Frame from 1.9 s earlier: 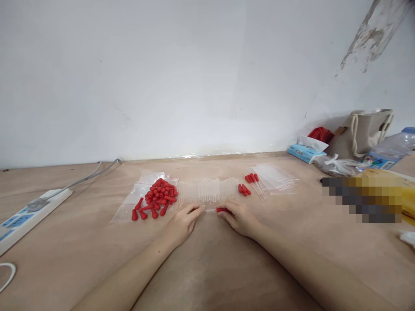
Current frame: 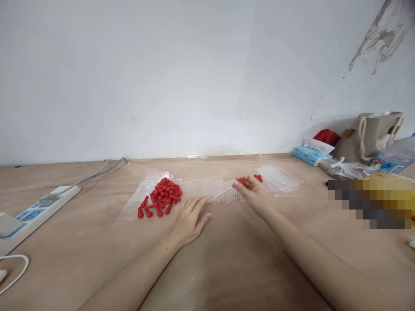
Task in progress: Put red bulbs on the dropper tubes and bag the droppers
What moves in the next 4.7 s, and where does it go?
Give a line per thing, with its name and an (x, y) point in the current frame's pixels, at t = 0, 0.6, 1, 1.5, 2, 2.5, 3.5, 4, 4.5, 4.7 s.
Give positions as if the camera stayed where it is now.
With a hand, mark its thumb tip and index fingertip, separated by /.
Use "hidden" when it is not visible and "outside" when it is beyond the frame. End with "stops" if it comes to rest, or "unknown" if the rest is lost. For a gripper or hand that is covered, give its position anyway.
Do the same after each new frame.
red rubber bulb: (239, 183) (254, 175) hidden hidden hidden hidden hidden hidden hidden hidden
red rubber bulb: (245, 190) (245, 190) (245, 190) (246, 189) (248, 186) (223, 206) (225, 214) (224, 216) (229, 201) (248, 180)
clear dropper tube: hidden hidden hidden hidden (200, 188) (206, 206) (211, 214) (211, 216) (214, 210) (238, 196)
left hand: (210, 214)/(211, 199) (207, 215)/(212, 213) (208, 208)/(208, 203) (209, 184)/(202, 185) (208, 180)/(203, 182) (202, 208)/(206, 208) (205, 215)/(214, 216) (208, 217)/(215, 218) (213, 217)/(218, 207) (211, 215)/(215, 203)
right hand: (236, 183)/(236, 177) (251, 177)/(254, 173) (246, 187)/(252, 190) (251, 187)/(254, 192) (248, 190)/(250, 192) (226, 210)/(218, 206) (225, 215)/(219, 217) (222, 219)/(216, 218) (225, 203)/(226, 196) (246, 174)/(245, 171)

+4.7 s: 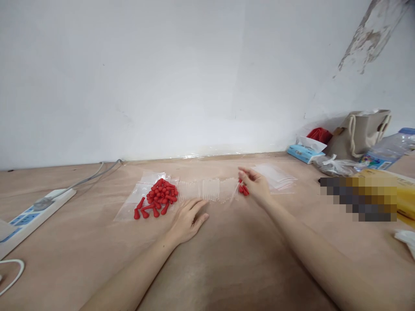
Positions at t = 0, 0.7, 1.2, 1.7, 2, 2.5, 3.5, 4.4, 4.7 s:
clear dropper tube: (233, 194) (246, 185) hidden hidden hidden hidden hidden hidden hidden
red rubber bulb: hidden hidden hidden hidden hidden (248, 189) (214, 209) (217, 211) (217, 212)
clear dropper tube: hidden hidden hidden hidden hidden (190, 191) (199, 211) (201, 212) (203, 213)
left hand: (207, 214)/(210, 202) (205, 215)/(209, 212) (204, 212)/(206, 209) (202, 189)/(197, 190) (201, 187)/(194, 189) (201, 188)/(196, 190) (188, 214)/(197, 211) (193, 216)/(200, 212) (194, 217)/(202, 213)
right hand: (240, 173)/(240, 170) (241, 175)/(245, 174) (249, 185)/(251, 190) (246, 184)/(251, 194) (246, 185)/(252, 193) (249, 186)/(251, 192) (218, 211)/(209, 208) (216, 215)/(212, 213) (216, 214)/(213, 215)

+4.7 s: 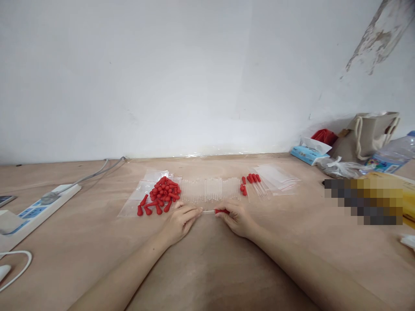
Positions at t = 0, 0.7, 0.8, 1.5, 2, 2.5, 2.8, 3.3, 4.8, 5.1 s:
red rubber bulb: (220, 211) (220, 215) (219, 216) (222, 197) (247, 175) hidden hidden hidden hidden hidden
red rubber bulb: (244, 192) (244, 192) (244, 192) (244, 192) (244, 192) (244, 190) (245, 188) (247, 188) (218, 205) (219, 207)
clear dropper tube: hidden hidden hidden hidden hidden hidden hidden (203, 188) (202, 206) (205, 208)
left hand: (197, 216)/(204, 212) (199, 218)/(207, 216) (200, 218)/(207, 217) (205, 220)/(210, 209) (203, 218)/(207, 215) (203, 202)/(202, 201) (210, 187)/(205, 189) (209, 188)/(204, 186) (196, 209)/(201, 207) (195, 211)/(204, 207)
right hand: (219, 213)/(215, 214) (217, 217)/(216, 216) (217, 218)/(216, 217) (218, 200)/(218, 193) (246, 175)/(246, 173) (241, 192)/(244, 189) (248, 189)/(246, 188) (247, 189)/(248, 192) (221, 208)/(214, 204) (220, 209)/(214, 206)

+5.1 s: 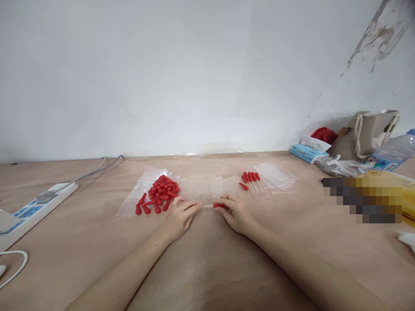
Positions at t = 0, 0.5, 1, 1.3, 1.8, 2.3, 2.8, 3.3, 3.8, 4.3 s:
red rubber bulb: (219, 206) (219, 210) (219, 213) (219, 214) (256, 177) (259, 178) (270, 157) (255, 173) hidden hidden
clear dropper tube: (204, 206) (205, 211) (206, 214) (206, 215) (245, 166) (250, 171) (272, 177) (259, 188) hidden hidden
red rubber bulb: (244, 186) (244, 186) (244, 186) (244, 186) (244, 186) (244, 186) (244, 186) (244, 186) (242, 183) (236, 190)
left hand: (193, 210)/(203, 206) (193, 213)/(206, 209) (197, 216)/(211, 211) (199, 217)/(212, 212) (193, 204)/(194, 191) (193, 205)/(195, 197) (193, 206)/(196, 199) (193, 206)/(196, 200) (210, 188)/(204, 189) (216, 184)/(207, 184)
right hand: (219, 208)/(213, 205) (219, 212)/(214, 213) (217, 216)/(215, 215) (216, 217)/(213, 216) (249, 177)/(248, 178) (254, 179)/(256, 181) (265, 158)/(271, 157) (248, 173)/(250, 173) (242, 184)/(243, 184) (236, 190)/(237, 191)

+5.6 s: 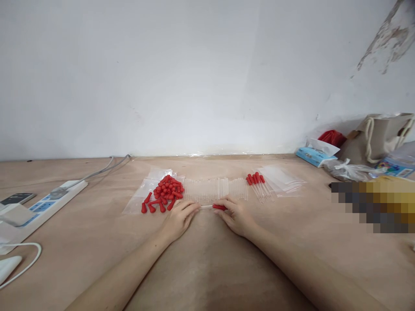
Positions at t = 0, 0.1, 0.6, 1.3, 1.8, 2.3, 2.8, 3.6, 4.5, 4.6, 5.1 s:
red rubber bulb: (219, 206) (220, 208) (222, 210) (221, 210) (256, 167) (254, 175) hidden hidden hidden hidden hidden
clear dropper tube: (203, 207) (204, 207) (207, 210) (209, 210) (250, 183) hidden hidden hidden hidden hidden hidden
red rubber bulb: hidden hidden hidden hidden hidden hidden hidden (173, 184) (206, 204) (203, 204) (202, 203)
clear dropper tube: hidden hidden hidden hidden hidden hidden hidden (239, 185) (218, 207) stops
left hand: (196, 210)/(202, 207) (196, 210)/(204, 207) (197, 212)/(208, 209) (205, 211)/(212, 208) (203, 209)/(206, 194) (203, 210)/(207, 204) (190, 197)/(191, 194) (178, 186)/(179, 187) (209, 208)/(209, 198) (207, 207)/(207, 198) (204, 206)/(198, 204)
right hand: (218, 211)/(213, 207) (218, 210)/(214, 208) (220, 212)/(216, 213) (218, 212)/(214, 212) (252, 163)/(251, 161) (250, 175)/(253, 174) (244, 188)/(248, 188) (240, 187)/(238, 184) (221, 212)/(216, 211) (223, 210)/(218, 209) (224, 211)/(220, 209)

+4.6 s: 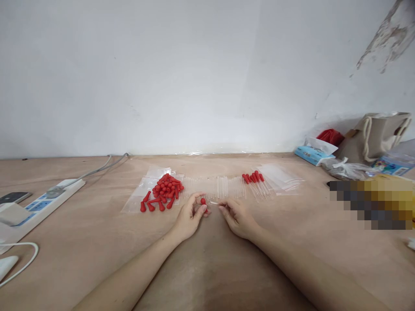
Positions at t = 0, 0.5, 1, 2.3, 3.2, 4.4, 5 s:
red rubber bulb: (203, 202) (201, 202) (203, 205) (205, 213) (256, 176) hidden hidden
clear dropper tube: (220, 205) (220, 205) (218, 208) (218, 212) (255, 190) hidden hidden
left hand: (207, 206)/(206, 196) (204, 205)/(197, 202) (208, 207)/(208, 203) (210, 215)/(213, 213) (205, 209)/(204, 199) (182, 191)/(177, 191) (168, 184)/(168, 185)
right hand: (222, 209)/(218, 208) (223, 209)/(220, 208) (221, 213)/(218, 212) (220, 214)/(218, 216) (252, 183)/(257, 184) (247, 188)/(247, 195) (243, 187)/(243, 187)

